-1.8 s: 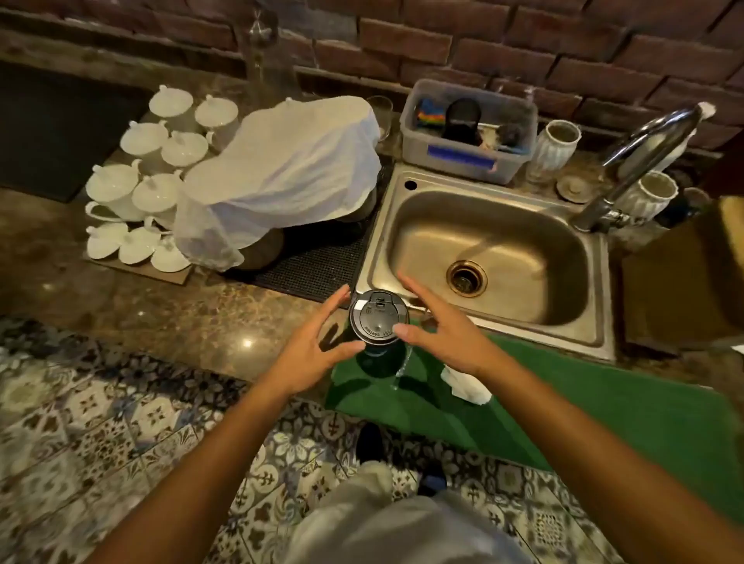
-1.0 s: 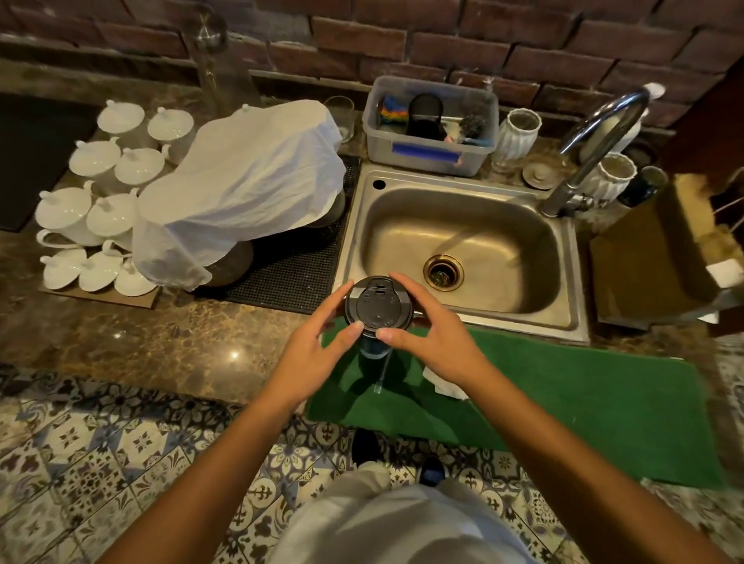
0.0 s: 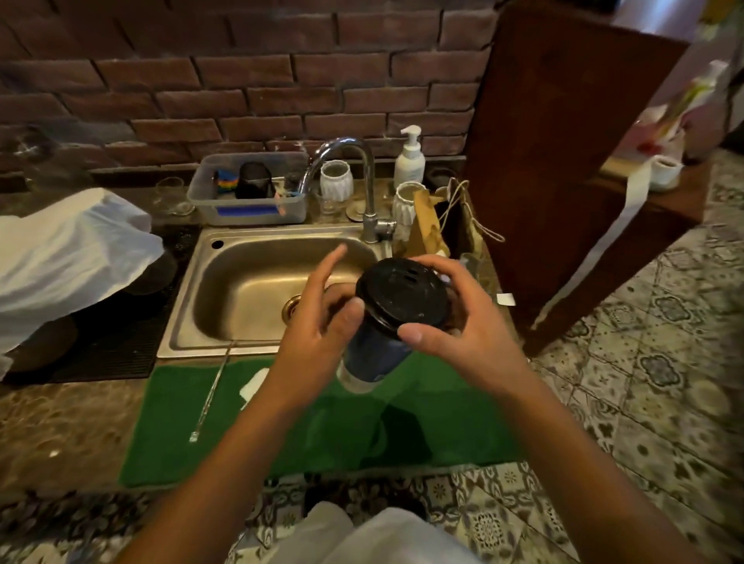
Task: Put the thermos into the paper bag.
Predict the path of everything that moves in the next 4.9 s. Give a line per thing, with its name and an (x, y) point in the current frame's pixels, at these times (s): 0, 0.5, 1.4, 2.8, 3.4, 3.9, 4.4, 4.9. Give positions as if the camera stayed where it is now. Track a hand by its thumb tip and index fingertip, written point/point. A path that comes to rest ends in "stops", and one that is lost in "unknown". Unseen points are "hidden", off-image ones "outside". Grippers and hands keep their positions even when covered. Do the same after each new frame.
blue cup with black lid (thermos): (389, 320) (494, 256) (568, 172) (474, 264) (455, 269) (467, 262) stops
brown paper bag: (448, 238) (448, 238) (442, 266) (441, 303) (436, 308) (434, 302) (441, 301) (436, 293)
left hand: (364, 297)/(345, 248) (420, 217)/(395, 186) (445, 232)/(436, 215) (426, 274)/(404, 241) (421, 274)/(403, 239) (421, 268)/(408, 236) (419, 269)/(399, 240) (439, 254)/(403, 237)
right hand: (400, 331)/(412, 263) (531, 249)/(540, 211) (602, 165)/(605, 143) (470, 288)/(460, 235) (456, 283)/(443, 243) (478, 257)/(476, 215) (501, 257)/(506, 236) (490, 227)/(509, 208)

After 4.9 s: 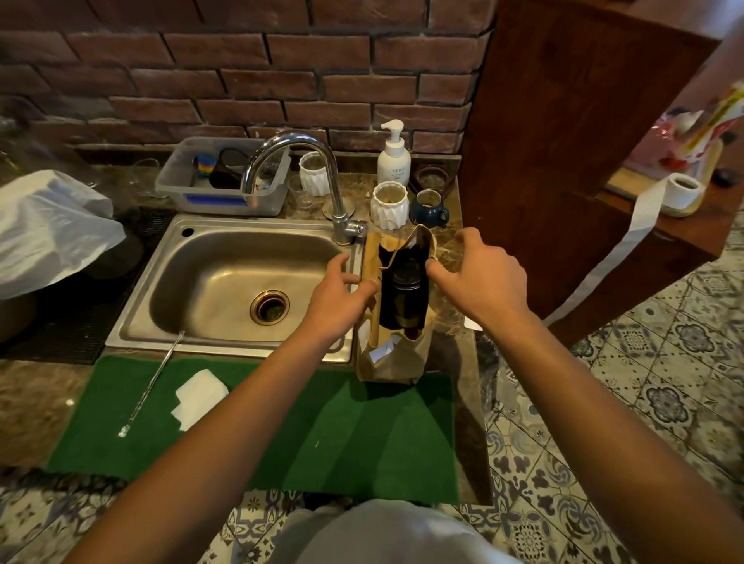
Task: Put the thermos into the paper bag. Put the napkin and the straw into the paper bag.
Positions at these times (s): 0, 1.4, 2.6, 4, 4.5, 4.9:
brown paper bag: (398, 308) (442, 301) (442, 301) (394, 318) (396, 330) (405, 322)
white paper napkin: (199, 398) (178, 399) (171, 333) (460, 278) (387, 272) (405, 311)
plastic-wrapped straw: (151, 384) (143, 368) (73, 271) (370, 267) (351, 265) (348, 261)
left hand: (376, 277)/(346, 251) (154, 388)/(137, 365) (138, 293)/(173, 279) (391, 285)/(362, 289) (358, 289)/(353, 282) (356, 294)/(352, 288)
right hand: (431, 254)/(462, 232) (191, 382)/(231, 394) (237, 320)/(211, 309) (477, 274)/(479, 260) (406, 267)/(406, 257) (421, 308)/(416, 295)

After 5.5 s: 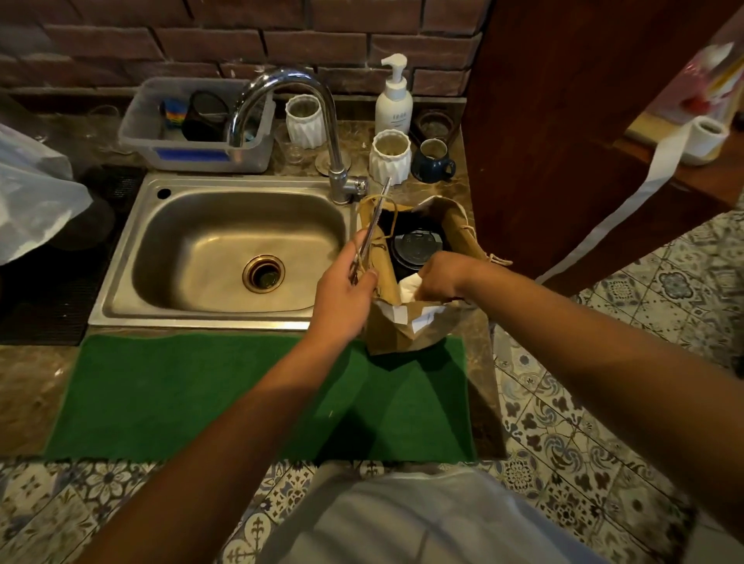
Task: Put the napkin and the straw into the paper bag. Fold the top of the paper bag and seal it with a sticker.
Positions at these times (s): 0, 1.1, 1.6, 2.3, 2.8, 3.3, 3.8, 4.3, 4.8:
brown paper bag: (415, 285) (410, 283) (411, 286) (413, 283) (409, 288) (408, 281) (404, 283) (405, 300) (397, 288)
white paper napkin: (410, 287) hidden (420, 307) (420, 307) (420, 307) (420, 307) (420, 307) hidden hidden
plastic-wrapped straw: (371, 230) (380, 232) (381, 234) (477, 225) (427, 296) hidden hidden hidden hidden
left hand: (371, 270)/(365, 227) (372, 276)/(373, 232) (376, 280)/(374, 233) (380, 285)/(358, 234) (381, 292)/(368, 245) (378, 288)/(376, 247) (372, 278)/(380, 237) (361, 244)/(347, 218) (372, 297)/(326, 236)
right hand: (421, 297)/(427, 295) (400, 195)/(394, 204) (404, 188)/(400, 204) (528, 176)/(527, 174) (428, 272)/(432, 267) (438, 265)/(434, 247) (432, 255)/(445, 256) (426, 262)/(431, 277) (404, 265)/(400, 281)

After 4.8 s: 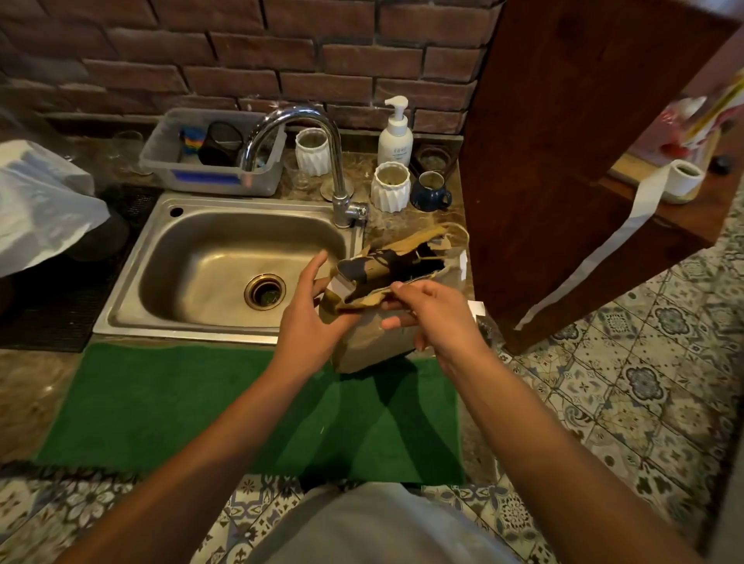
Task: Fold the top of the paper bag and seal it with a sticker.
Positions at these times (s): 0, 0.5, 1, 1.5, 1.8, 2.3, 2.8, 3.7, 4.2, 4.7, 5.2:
brown paper bag: (389, 302) (378, 307) (370, 315) (379, 344) (382, 354) (389, 356) (390, 359) (386, 370) (384, 360) (395, 367) (396, 367)
left hand: (366, 311)/(326, 253) (337, 292)/(330, 269) (316, 291)/(318, 273) (327, 295)/(330, 277) (327, 303)/(331, 278) (346, 282)/(358, 284) (371, 324)/(367, 324) (377, 330)/(369, 339) (380, 320)/(366, 333) (352, 340)/(353, 342) (378, 337)/(382, 328)
right hand: (397, 282)/(392, 297) (439, 275)/(460, 242) (424, 293)/(425, 279) (427, 313)/(437, 296) (436, 318)/(440, 304) (448, 321)/(442, 305) (446, 320)/(443, 305) (388, 328)/(389, 325) (392, 332)/(404, 324) (407, 320)/(409, 325) (410, 325)/(411, 324)

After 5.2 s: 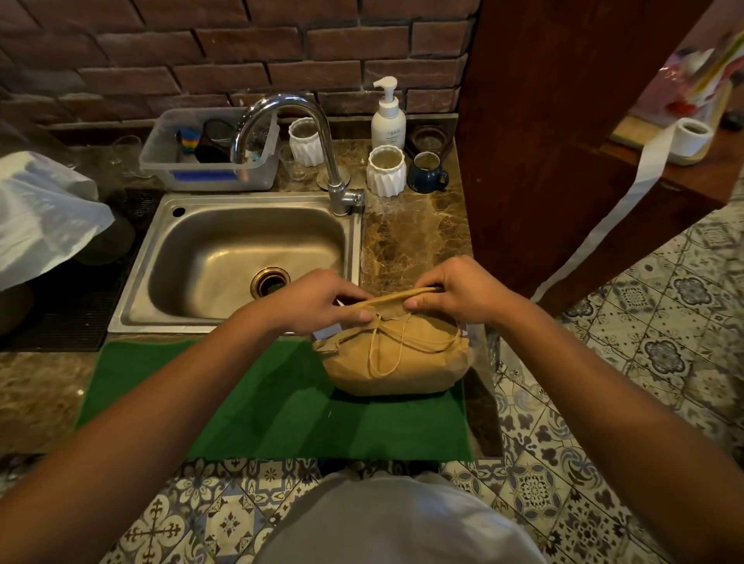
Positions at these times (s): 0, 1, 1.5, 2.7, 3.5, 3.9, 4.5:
brown paper bag: (393, 347) (386, 343) (389, 343) (378, 338) (373, 346) (372, 348) (370, 352)
small white sticker: hidden hidden hidden (479, 275) (374, 306) (376, 314) (370, 313)
left hand: (372, 317)/(378, 309) (372, 305)/(371, 315) (368, 304)/(362, 310) (352, 303)/(346, 313) stops
right hand: (405, 304)/(406, 303) (393, 323)/(407, 305) (447, 251)/(448, 246) (492, 275)/(488, 281) (378, 294)/(380, 296) (374, 302)/(371, 300) (364, 304)/(378, 293)

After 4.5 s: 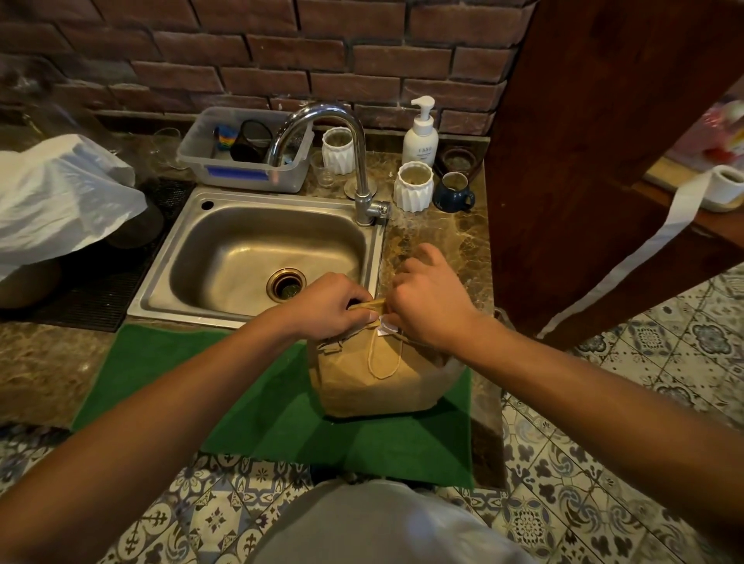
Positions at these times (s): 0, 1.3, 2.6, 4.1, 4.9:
brown paper bag: (384, 366) (396, 353) (393, 360) (386, 356) (393, 367)
left hand: (375, 313)/(363, 323) (391, 316)/(376, 320) (389, 312)/(373, 319) (381, 313)/(362, 323) (387, 322)/(373, 330)
right hand: (383, 317)/(397, 308) (393, 315)/(396, 309) (387, 313)/(394, 309) (389, 338)/(401, 315) (411, 326)/(417, 327)

